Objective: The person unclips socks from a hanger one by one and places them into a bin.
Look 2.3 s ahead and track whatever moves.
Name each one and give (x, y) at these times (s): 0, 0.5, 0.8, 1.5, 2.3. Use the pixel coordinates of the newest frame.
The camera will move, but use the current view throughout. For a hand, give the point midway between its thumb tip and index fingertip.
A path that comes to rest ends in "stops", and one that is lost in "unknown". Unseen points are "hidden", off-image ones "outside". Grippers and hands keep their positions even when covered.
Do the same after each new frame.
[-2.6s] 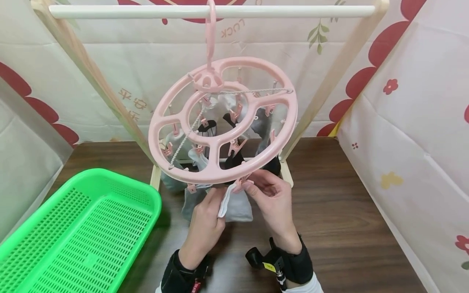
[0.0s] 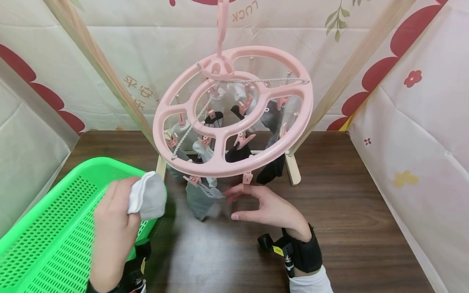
white sock: (148, 196) (106, 203) (91, 210) (105, 218) (105, 218)
left hand: (142, 191) (95, 201) (75, 209) (88, 199) (119, 190)
right hand: (237, 205) (233, 208) (232, 211) (231, 210) (226, 194)

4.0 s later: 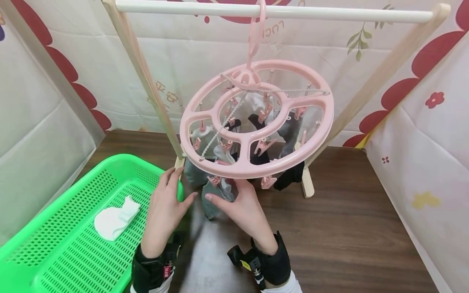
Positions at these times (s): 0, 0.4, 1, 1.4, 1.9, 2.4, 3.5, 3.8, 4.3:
gray sock: (215, 198) (212, 204) (224, 210) (224, 205) (226, 212) (226, 213) (212, 207) (201, 200) (172, 200)
left hand: (197, 181) (200, 182) (220, 189) (236, 195) (232, 200) (232, 201) (215, 193) (202, 187) (162, 178)
right hand: (221, 179) (215, 183) (225, 188) (234, 187) (236, 185) (236, 185) (267, 169) (275, 167) (285, 164)

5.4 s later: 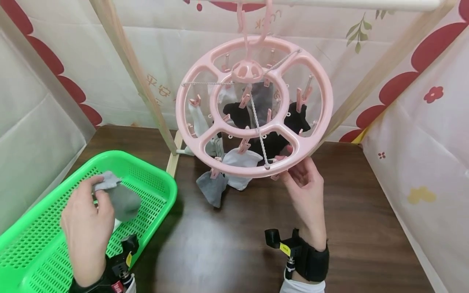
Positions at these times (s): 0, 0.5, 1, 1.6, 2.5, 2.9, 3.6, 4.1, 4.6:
gray sock: (121, 198) (125, 213) stops
gray sock: (213, 188) (213, 188) (213, 188) (218, 195) (235, 207) (236, 209) (235, 210) (224, 203) (180, 188)
left hand: (106, 182) (147, 181) (193, 185) (218, 191) (233, 205) (236, 205) (234, 203) (220, 194) (173, 179)
right hand: (291, 158) (298, 161) (298, 161) (292, 164) (253, 186) (243, 179) (245, 177) (249, 174) (251, 175)

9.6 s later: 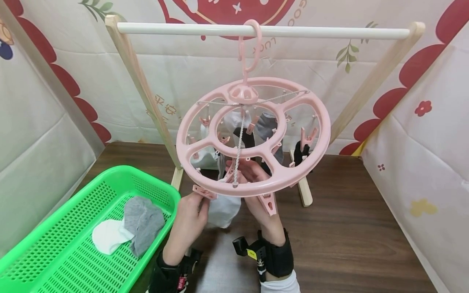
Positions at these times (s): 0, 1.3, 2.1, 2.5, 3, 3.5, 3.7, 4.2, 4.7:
white sock: (222, 209) (192, 208) (151, 204) (137, 205) (157, 202) stops
black sock: (265, 167) (265, 167) (265, 167) (265, 167) (265, 167) (265, 167) (265, 167) (265, 167) (252, 185)
left hand: (216, 198) (187, 189) (125, 194) (116, 198) (127, 197) (149, 191) (160, 189) (187, 188) (241, 182)
right hand: (242, 167) (256, 168) (253, 168) (255, 173) (277, 167) (277, 151) (272, 149) (271, 150) (268, 150)

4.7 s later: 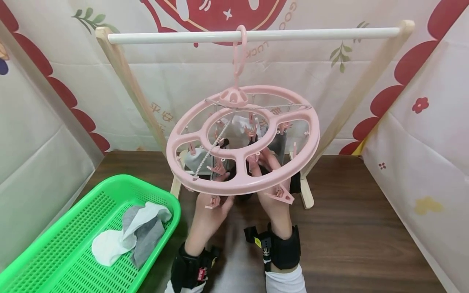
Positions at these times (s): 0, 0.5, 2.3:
left hand: (238, 187) (250, 180) unknown

